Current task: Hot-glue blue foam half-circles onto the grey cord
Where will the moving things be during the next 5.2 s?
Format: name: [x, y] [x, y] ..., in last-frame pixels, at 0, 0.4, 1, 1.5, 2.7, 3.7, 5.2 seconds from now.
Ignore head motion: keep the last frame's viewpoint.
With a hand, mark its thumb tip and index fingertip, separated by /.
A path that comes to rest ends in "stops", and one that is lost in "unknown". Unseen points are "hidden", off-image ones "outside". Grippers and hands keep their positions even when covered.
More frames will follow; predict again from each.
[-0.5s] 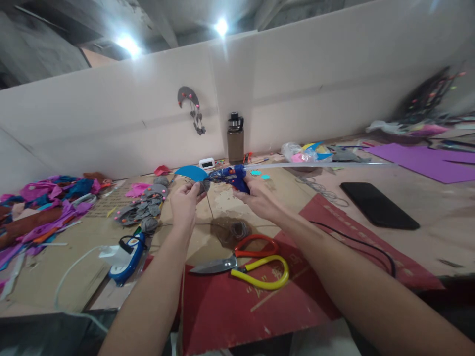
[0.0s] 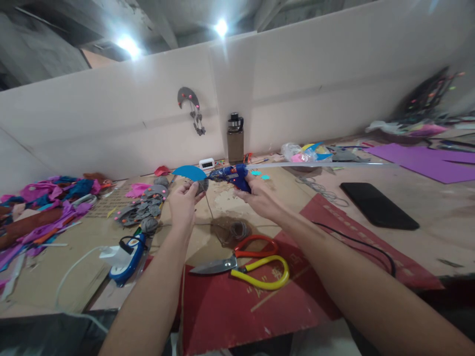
blue hot glue gun: [236, 177] [240, 175] [265, 189] stops
blue foam crescent partly wrapped in grey cord: [192, 175] [190, 174] [206, 175] [209, 176] [210, 177] [212, 177] [225, 174]
left hand: [199, 181]/[197, 185] [196, 181]/[194, 184] [210, 185]/[208, 184] [212, 185]/[211, 183] [215, 186]/[211, 188] [214, 185]/[214, 186] [217, 187]/[214, 186]
right hand: [235, 190]/[236, 187] [238, 188]/[239, 182] [229, 188]/[233, 185] [225, 185]/[226, 187] [230, 183]/[229, 185] [227, 183]/[229, 187] [225, 189]/[225, 192]

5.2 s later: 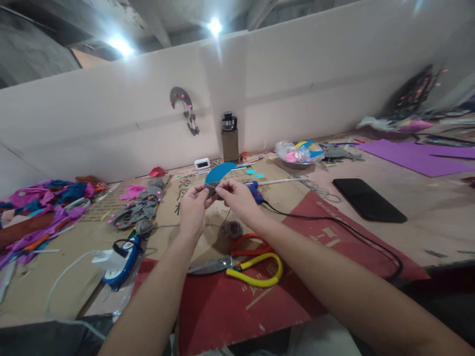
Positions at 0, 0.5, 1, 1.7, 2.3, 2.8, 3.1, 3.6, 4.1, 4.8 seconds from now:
blue hot glue gun: [254, 190] [254, 190] [254, 190] [254, 190] [252, 173] [230, 178] [224, 183] [223, 185] [225, 182] [229, 179]
blue foam crescent partly wrapped in grey cord: [218, 174] [218, 175] [203, 172] [205, 172] [206, 173] [202, 176] [204, 175] [206, 174] [203, 174] [200, 171]
left hand: [211, 188]/[208, 187] [207, 186]/[204, 187] [194, 183]/[194, 186] [196, 183]/[192, 188] [197, 183]/[194, 187] [196, 184]/[193, 189] [198, 185]/[194, 189] [198, 185]/[195, 188] [196, 183]/[193, 189] [191, 182]/[189, 187]
right hand: [218, 189]/[219, 192] [218, 190]/[220, 193] [237, 182]/[247, 184] [252, 174]/[252, 177] [251, 186]/[253, 182] [233, 191]/[232, 183] [228, 195]/[224, 186] [229, 196]/[223, 185] [231, 195]/[228, 187] [232, 192]/[230, 184]

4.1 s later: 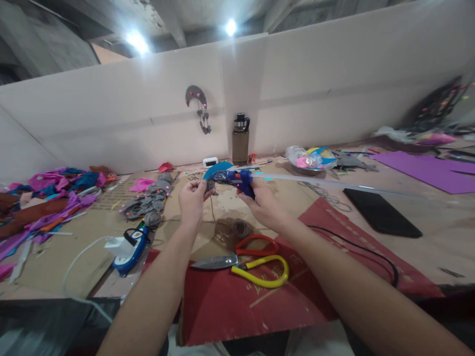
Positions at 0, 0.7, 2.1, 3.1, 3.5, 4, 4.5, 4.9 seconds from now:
blue hot glue gun: [239, 180] [244, 176] [271, 193] stops
blue foam crescent partly wrapped in grey cord: [215, 171] [212, 168] [216, 169] [225, 171] [226, 170] [222, 180] [214, 178] [214, 177]
left hand: [207, 179]/[203, 185] [203, 178]/[200, 183] [206, 179]/[202, 181] [213, 182]/[211, 183] [214, 183]/[217, 182] [223, 187]/[222, 186] stops
right hand: [241, 194]/[238, 186] [243, 191]/[240, 183] [218, 187]/[221, 186] [230, 179]/[229, 180] [226, 183]/[230, 186] [224, 184]/[231, 187] [227, 187]/[228, 187] [229, 186]/[233, 183]

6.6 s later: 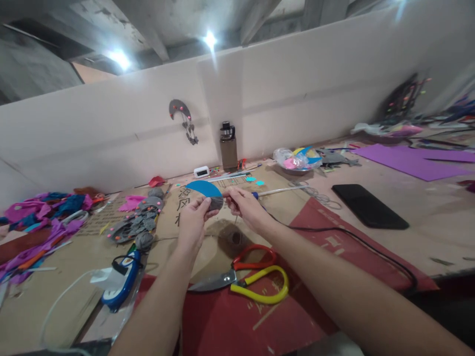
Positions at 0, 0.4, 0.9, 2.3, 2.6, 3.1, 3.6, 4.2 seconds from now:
blue hot glue gun: [255, 196] [255, 196] hidden [246, 200] [249, 189] [237, 189] [234, 193] [234, 194]
blue foam crescent partly wrapped in grey cord: [206, 190] [198, 188] [157, 188] [186, 184] [190, 186] [195, 189] stops
ball of grey cord: [235, 238] [239, 232] [238, 222] [230, 251] stops
left hand: [212, 198]/[211, 202] [204, 195]/[203, 197] [164, 194]/[164, 196] [192, 192]/[190, 192] [196, 194]/[194, 196] [202, 197]/[202, 199] stops
right hand: [229, 189]/[226, 196] [222, 201]/[222, 206] [224, 209]/[225, 207] [249, 210]/[249, 202] [249, 201]/[250, 196] [236, 203]/[234, 189] stops

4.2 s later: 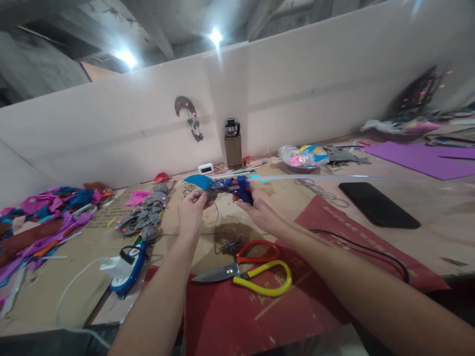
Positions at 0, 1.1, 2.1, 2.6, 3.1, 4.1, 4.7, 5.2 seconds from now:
blue hot glue gun: [237, 188] [238, 188] [243, 184] [255, 193] [264, 198] stops
right hand: [239, 201]/[235, 187] [239, 201]/[238, 191] [244, 198]/[241, 189] [258, 194]/[264, 191] [210, 195]/[213, 195] [222, 187]/[222, 189] [222, 187]/[225, 191] [221, 189]/[224, 192]

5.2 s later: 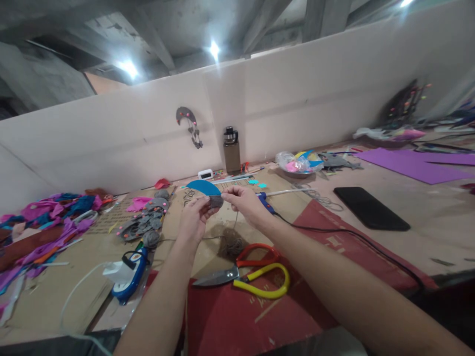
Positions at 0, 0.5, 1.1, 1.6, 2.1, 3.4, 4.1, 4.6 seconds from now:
blue foam crescent partly wrapped in grey cord: [207, 189] [210, 191] [218, 185] [219, 187] [225, 187] [221, 189] [227, 190] [223, 192]
left hand: [209, 197]/[207, 199] [210, 199]/[212, 197] [216, 198]/[213, 197] [223, 200]/[219, 199] [218, 199]/[215, 198] [213, 201]/[214, 196] [219, 199]/[214, 198] [215, 201]/[214, 198]
right hand: [221, 195]/[224, 197] [221, 197]/[229, 200] [228, 190]/[235, 195] [221, 198]/[220, 199] [223, 199]/[221, 200] [221, 203]/[218, 204] [226, 198]/[223, 200] [222, 202]/[217, 203]

